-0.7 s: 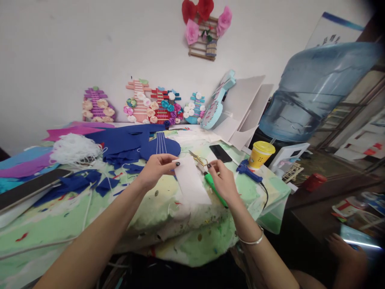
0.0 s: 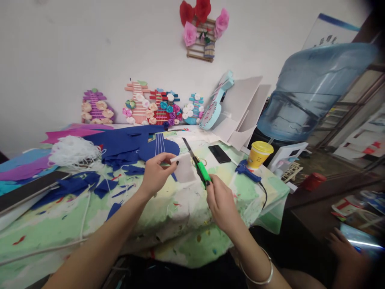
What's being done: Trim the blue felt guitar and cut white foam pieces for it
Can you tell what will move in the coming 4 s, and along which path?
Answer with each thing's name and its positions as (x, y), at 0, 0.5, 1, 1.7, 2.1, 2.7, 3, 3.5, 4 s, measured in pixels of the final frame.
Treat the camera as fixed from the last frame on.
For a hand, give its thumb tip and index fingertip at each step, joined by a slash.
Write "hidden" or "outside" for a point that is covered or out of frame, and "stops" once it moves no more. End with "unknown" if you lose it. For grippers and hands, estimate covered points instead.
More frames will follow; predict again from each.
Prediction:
white foam sheet: (184, 168) (184, 171) (184, 173) (186, 175) (185, 175) (183, 174) (183, 174) (178, 166) (172, 161)
green utility knife: (201, 170) (195, 174) (195, 179) (198, 185) (195, 177) (194, 186) (195, 188) (195, 184) (213, 173)
left hand: (176, 163)/(177, 160) (178, 166)/(181, 163) (178, 167)/(180, 164) (182, 171)/(185, 169) (181, 171)/(184, 168) (178, 170)/(181, 167) (178, 170)/(180, 168) (175, 171)/(180, 166) (173, 178)/(180, 174)
right hand: (210, 182)/(204, 181) (203, 187)/(196, 183) (202, 195)/(197, 187) (206, 201)/(201, 192) (202, 192)/(197, 191) (200, 201)/(195, 195) (200, 205)/(197, 197) (203, 199)/(196, 192) (218, 191)/(212, 185)

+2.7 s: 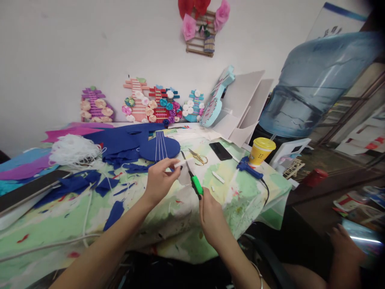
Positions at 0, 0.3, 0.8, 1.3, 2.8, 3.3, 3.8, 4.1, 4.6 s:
white foam sheet: (184, 172) (184, 172) (178, 163) (173, 159) (200, 163) (195, 159) (199, 157) stops
green utility knife: (195, 183) (196, 186) (196, 182) (214, 170) (217, 171) (197, 195) stops
left hand: (179, 168)/(181, 164) (179, 168)/(181, 165) (176, 169)/(180, 164) (174, 175)/(181, 172) (186, 179)/(185, 177) (180, 173)/(181, 175) (184, 175)/(184, 178) (184, 175)/(183, 178) (186, 176)/(186, 178)
right hand: (201, 198)/(196, 192) (201, 202)/(198, 194) (204, 197)/(197, 190) (220, 188)/(213, 182) (190, 178)/(203, 177) (196, 205)/(194, 207) (196, 205)/(195, 206) stops

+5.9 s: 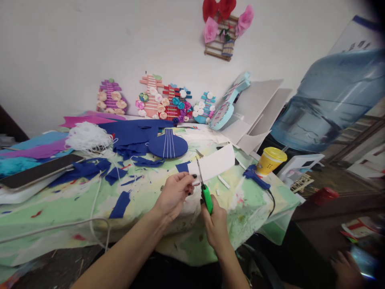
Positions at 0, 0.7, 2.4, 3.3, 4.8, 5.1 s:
white foam sheet: (212, 164) (210, 158) (196, 147) hidden hidden hidden
green utility knife: (206, 195) (204, 195) (219, 149) hidden (200, 149) (201, 149)
small white foam piece: hidden hidden hidden (182, 153) (192, 160) (193, 160)
left hand: (197, 178)/(193, 183) (194, 171)/(192, 174) (184, 152)/(182, 152) (183, 153)/(181, 153) (194, 162)/(193, 160) (196, 165)/(194, 160)
right hand: (204, 204)/(201, 204) (201, 204)/(199, 203) (209, 154)/(215, 159) unknown

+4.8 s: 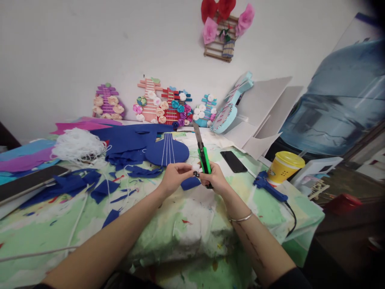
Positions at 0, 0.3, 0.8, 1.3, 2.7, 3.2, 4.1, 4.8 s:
left hand: (197, 172)/(195, 169) (199, 177)/(197, 169) (196, 172)/(196, 168) (197, 174)/(195, 170) (194, 170)/(193, 167) (194, 171)/(194, 167) (194, 171)/(194, 167) (192, 165)/(193, 163)
right hand: (196, 174)/(199, 166) (197, 174)/(201, 166) (196, 172)/(200, 166) (197, 174)/(195, 168) (197, 171)/(196, 167) (196, 170)/(196, 167) (197, 170)/(196, 167) (194, 165)/(196, 163)

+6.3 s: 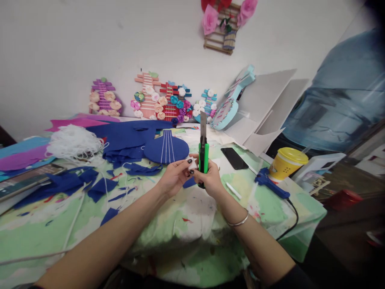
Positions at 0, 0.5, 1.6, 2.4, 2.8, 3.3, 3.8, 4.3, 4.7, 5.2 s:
green utility knife: (203, 155) hidden (200, 168) stops
small white foam piece: (192, 164) (186, 160) (183, 157) (183, 157) (183, 156) (181, 156) (183, 157) (185, 160) stops
left hand: (192, 161)/(193, 164) (186, 156)/(188, 158) (184, 156)/(183, 161) (185, 158)/(183, 161) (183, 158)/(183, 160) (181, 156)/(181, 158) (183, 158)/(183, 159) (186, 161)/(185, 163) (185, 160)/(184, 164) (183, 161)/(181, 165)

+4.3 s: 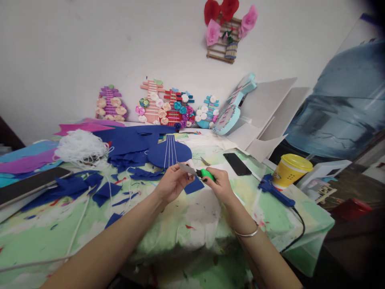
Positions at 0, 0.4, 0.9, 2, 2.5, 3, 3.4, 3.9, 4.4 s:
green utility knife: (203, 173) (204, 173) (205, 173) (204, 173) (204, 172) (205, 172) (204, 173) (206, 170) (216, 166)
small white foam piece: (189, 165) (190, 166) (188, 167) (193, 175) (192, 174) (191, 174) (193, 176) (189, 173) (199, 182)
left hand: (190, 167)/(189, 168) (189, 166)/(188, 170) (188, 166)/(186, 171) (192, 171)/(191, 172) (190, 170)/(190, 175) (191, 171)/(190, 176) (194, 172)/(192, 177) (190, 170)/(191, 175) (204, 185)/(203, 188)

